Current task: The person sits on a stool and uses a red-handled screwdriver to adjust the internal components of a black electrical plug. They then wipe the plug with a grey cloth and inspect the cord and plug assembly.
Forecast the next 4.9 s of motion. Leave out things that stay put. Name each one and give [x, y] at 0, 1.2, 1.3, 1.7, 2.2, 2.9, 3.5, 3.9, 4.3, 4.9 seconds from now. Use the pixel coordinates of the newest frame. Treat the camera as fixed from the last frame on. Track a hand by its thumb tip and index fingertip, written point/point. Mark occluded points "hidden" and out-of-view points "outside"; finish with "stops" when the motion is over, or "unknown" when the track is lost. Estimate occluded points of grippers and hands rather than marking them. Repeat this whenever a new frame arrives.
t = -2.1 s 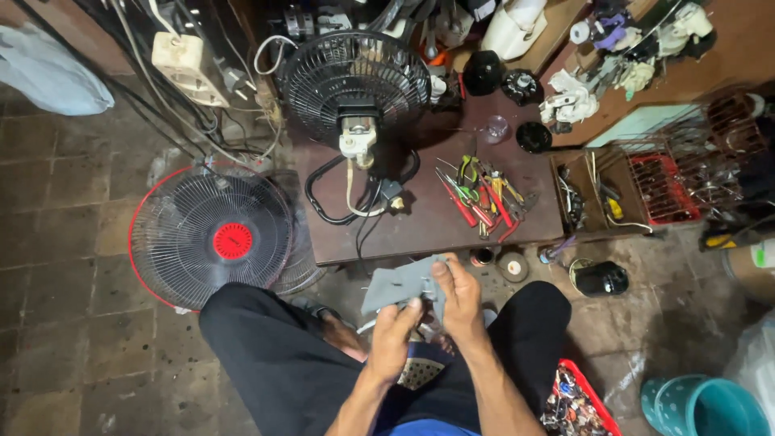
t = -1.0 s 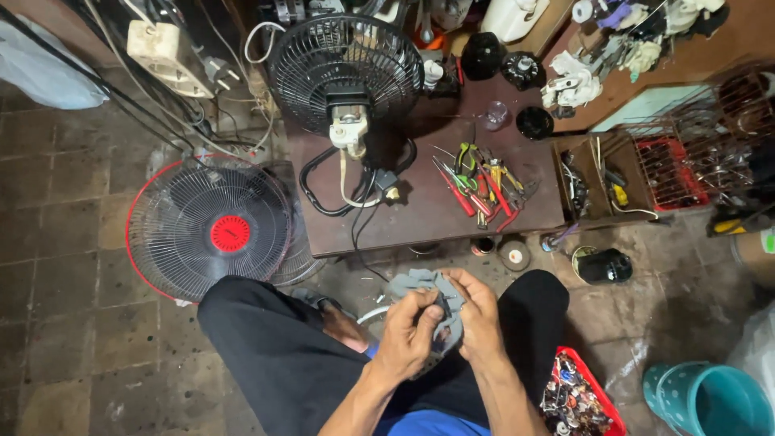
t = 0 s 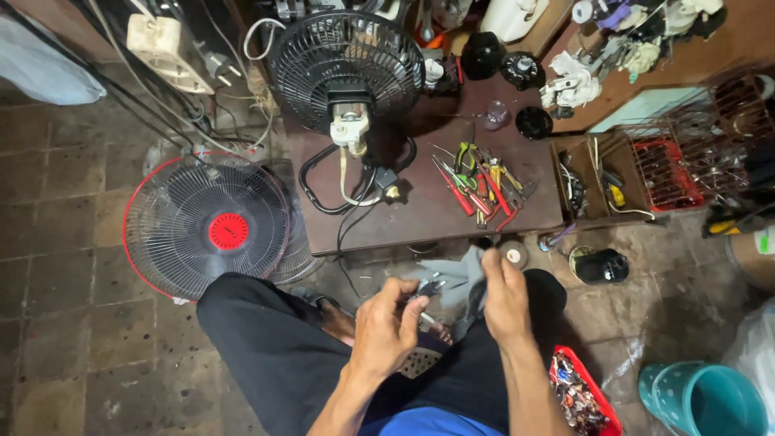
grey cloth: [460, 281] [439, 279] [441, 279] [406, 295] [438, 285] [428, 280] [426, 293] [443, 288] [432, 300] [473, 276]
black plug with cord: [426, 289] [410, 289] [388, 274] [394, 278] [421, 291] [416, 299] [413, 285] [428, 300] [412, 299] [426, 287]
left hand: [425, 299]/[418, 292] [407, 295]/[399, 284] [392, 285]/[393, 274] [390, 287]/[397, 271] [409, 296]/[411, 296] [417, 303]/[422, 295] [408, 290]/[413, 300] [420, 305]/[427, 293] [422, 304]/[420, 303] [417, 292]/[422, 291]
right hand: [482, 259]/[472, 274] [463, 254]/[454, 263] [471, 253]/[459, 247] [404, 297]/[395, 300] [458, 267]/[454, 299] [441, 267]/[438, 282] [434, 285]/[430, 271] [468, 256]/[462, 265] [436, 295]/[432, 279] [493, 260]/[490, 251]

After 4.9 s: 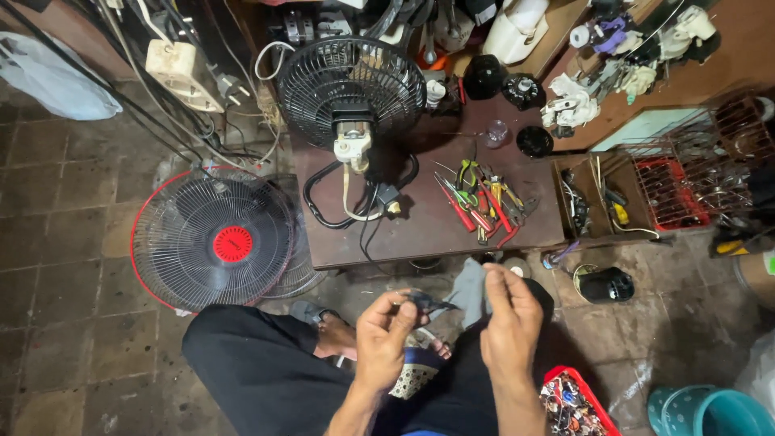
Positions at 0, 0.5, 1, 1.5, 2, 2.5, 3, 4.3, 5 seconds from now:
grey cloth: [470, 291] [415, 344] [442, 295] [428, 305] [415, 328] [413, 328] [420, 336] [427, 310] [440, 290]
black plug with cord: [423, 302] [405, 305] [388, 291] [414, 306] [404, 302] [403, 298] [404, 299] [389, 298] [405, 310]
left hand: [413, 306]/[419, 305] [402, 296]/[406, 298] [396, 296]/[394, 280] [423, 315]/[424, 308] [417, 315]/[405, 296] [416, 319]/[402, 302] [400, 319]/[404, 299] [379, 292]/[395, 290] [401, 315]/[415, 303]
right hand: [490, 275]/[487, 266] [421, 307]/[417, 309] [469, 278]/[458, 271] [433, 285]/[429, 280] [427, 303]/[421, 286] [418, 297]/[421, 302] [406, 311]/[402, 303] [444, 290]/[452, 274] [448, 265]/[446, 263]

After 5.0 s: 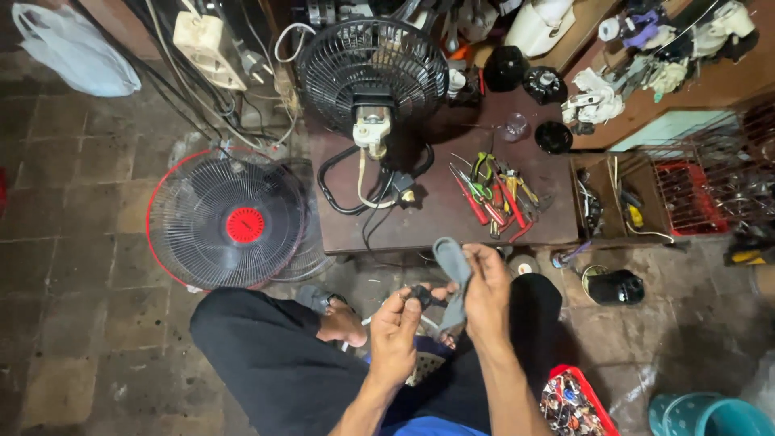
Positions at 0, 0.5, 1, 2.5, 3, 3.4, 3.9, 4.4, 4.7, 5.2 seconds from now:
grey cloth: [453, 279] [457, 299] [430, 311] [458, 313] [453, 303] [501, 292] [472, 301] [468, 310] [468, 312] [459, 316]
black plug with cord: [419, 296] [414, 291] hidden [449, 302] [436, 294] [427, 288] [427, 292] [434, 298] [438, 302] [445, 314]
left hand: [415, 300]/[429, 289] [423, 297]/[422, 279] [425, 304]/[424, 289] [448, 310]/[440, 299] [437, 296]/[429, 331] [421, 291]/[425, 314] [427, 296]/[431, 311] [433, 304]/[436, 311] [440, 311]/[440, 302] [452, 320]/[448, 308]
right hand: [462, 254]/[460, 252] [477, 282]/[474, 270] [434, 299]/[431, 295] [451, 295]/[446, 283] [471, 285]/[456, 293] [517, 262]/[506, 255] [473, 262]/[457, 272] [476, 279]/[466, 271] [479, 279]/[467, 269] [473, 288]/[460, 295]

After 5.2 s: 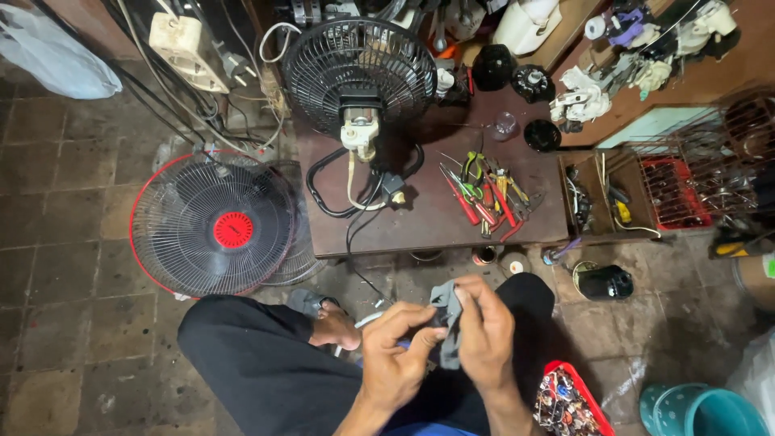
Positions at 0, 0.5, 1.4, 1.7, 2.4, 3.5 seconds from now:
grey cloth: [448, 320] [458, 312] [450, 309] [450, 299] [401, 325] hidden
black plug with cord: [434, 319] [428, 306] [434, 315] [408, 290] [385, 279] [348, 372]
left hand: [441, 324]/[437, 313] [431, 314]/[424, 302] [432, 315]/[433, 304] [414, 297]/[408, 284] [381, 287]/[381, 281] [357, 359]/[357, 354]
right hand: [462, 292]/[449, 298] [468, 281]/[466, 268] [462, 291]/[450, 290] [471, 278]/[465, 269] [400, 306]/[400, 320] [369, 369]/[375, 358]

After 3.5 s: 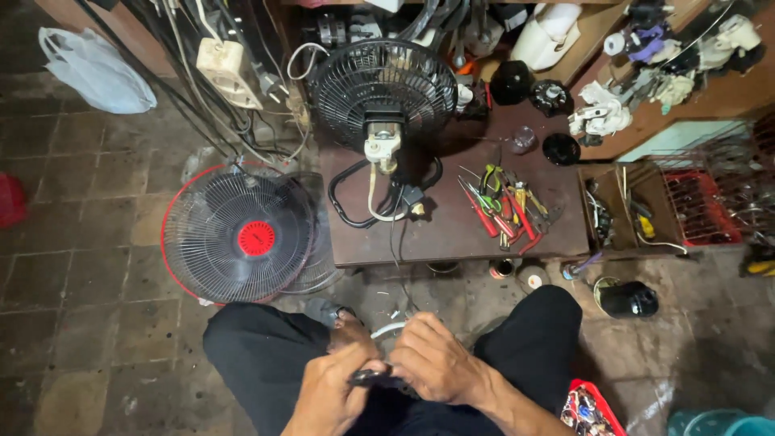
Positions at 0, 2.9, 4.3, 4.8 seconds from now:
grey cloth: hidden [448, 362] [481, 201] [481, 201]
black plug with cord: [369, 377] hidden [363, 299] [399, 332]
right hand: [391, 373]/[395, 364] [436, 330]/[423, 325] [356, 313]/[351, 306] [388, 360]/[381, 345]

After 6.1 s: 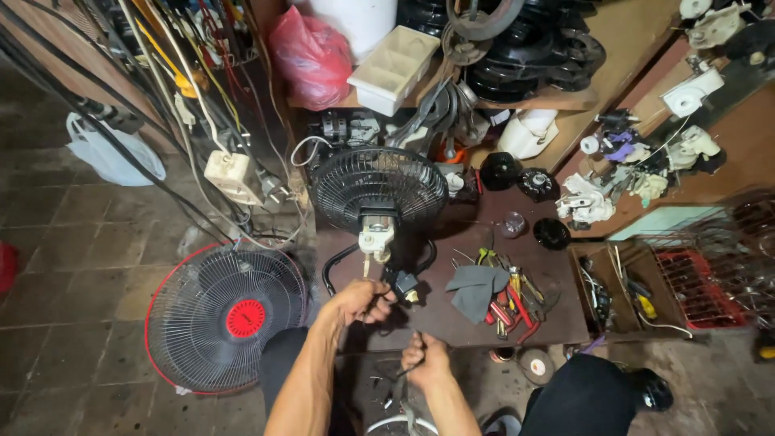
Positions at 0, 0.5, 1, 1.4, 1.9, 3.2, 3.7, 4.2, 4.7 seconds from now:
black plug with cord: [394, 363] [396, 340] [376, 346] [403, 362] [395, 312] [385, 330] [395, 316] [403, 315] [405, 317]
left hand: [387, 287]/[394, 300] [401, 286]/[410, 302] [393, 278]/[407, 309] [390, 285]/[406, 302] [410, 269]/[408, 304] [395, 284]/[394, 290] [391, 277]/[386, 295] [394, 283]/[392, 301] [388, 281]/[391, 301]
right hand: [422, 335]/[418, 335] [391, 312]/[380, 315] [371, 392]/[362, 374] [402, 343]/[398, 346] [382, 323]/[380, 315] [376, 343]/[378, 344] [404, 316]/[398, 315] [409, 310]/[409, 315] [444, 353]/[441, 347]

